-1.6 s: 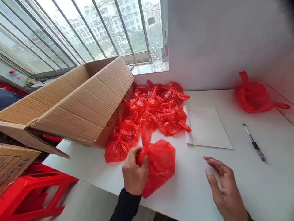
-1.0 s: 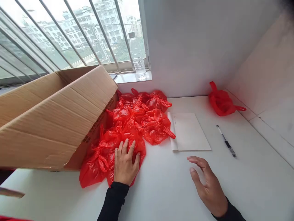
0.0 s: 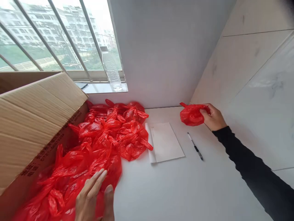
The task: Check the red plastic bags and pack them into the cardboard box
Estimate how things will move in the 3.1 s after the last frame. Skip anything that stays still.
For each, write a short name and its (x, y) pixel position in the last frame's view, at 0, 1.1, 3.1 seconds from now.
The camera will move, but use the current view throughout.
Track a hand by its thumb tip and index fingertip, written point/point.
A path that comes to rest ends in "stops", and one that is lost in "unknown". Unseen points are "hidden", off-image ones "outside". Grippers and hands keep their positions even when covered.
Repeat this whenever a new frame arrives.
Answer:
red plastic bag with red packets: (193, 115) (169, 209) outside
left hand: (113, 190)/(109, 172) outside outside
right hand: (200, 108)/(199, 108) (188, 180)/(186, 179) outside

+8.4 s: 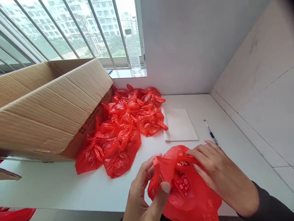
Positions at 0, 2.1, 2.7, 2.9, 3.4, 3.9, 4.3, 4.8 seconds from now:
red plastic bag with red packets: (185, 186) (180, 189) (174, 191) (177, 187) (175, 185) (172, 185) (169, 185) (173, 184)
left hand: (167, 180)/(160, 159) (182, 193)/(172, 197) (164, 180)/(167, 163) (156, 186)/(158, 160) (168, 210)/(169, 180) (176, 197)/(180, 178) (175, 196)/(179, 174) (150, 191)/(156, 171)
right hand: (198, 160)/(187, 158) outside/(178, 195) (168, 166)/(163, 173) (177, 158)/(175, 164) (188, 160)/(184, 157) (184, 163)/(178, 159) (179, 169)/(173, 155) (189, 158)/(187, 143)

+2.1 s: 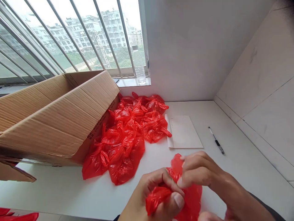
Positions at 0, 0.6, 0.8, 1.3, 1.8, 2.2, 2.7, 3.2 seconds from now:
red plastic bag with red packets: (185, 195) (179, 199) (182, 195) (180, 194) (177, 195) (175, 194) (179, 193) (161, 169)
left hand: (186, 200)/(177, 204) (169, 188)/(172, 170) (161, 193)/(163, 167) (173, 220)/(174, 188) (182, 208)/(185, 187) (181, 206)/(184, 183) (155, 199)/(161, 178) (150, 163)/(150, 159)
right hand: outside/(183, 201) (173, 173)/(168, 180) (182, 166)/(180, 172) (193, 169)/(189, 165) (189, 171)/(183, 166) (185, 178)/(178, 163) (195, 166)/(192, 150) (198, 164)/(195, 152)

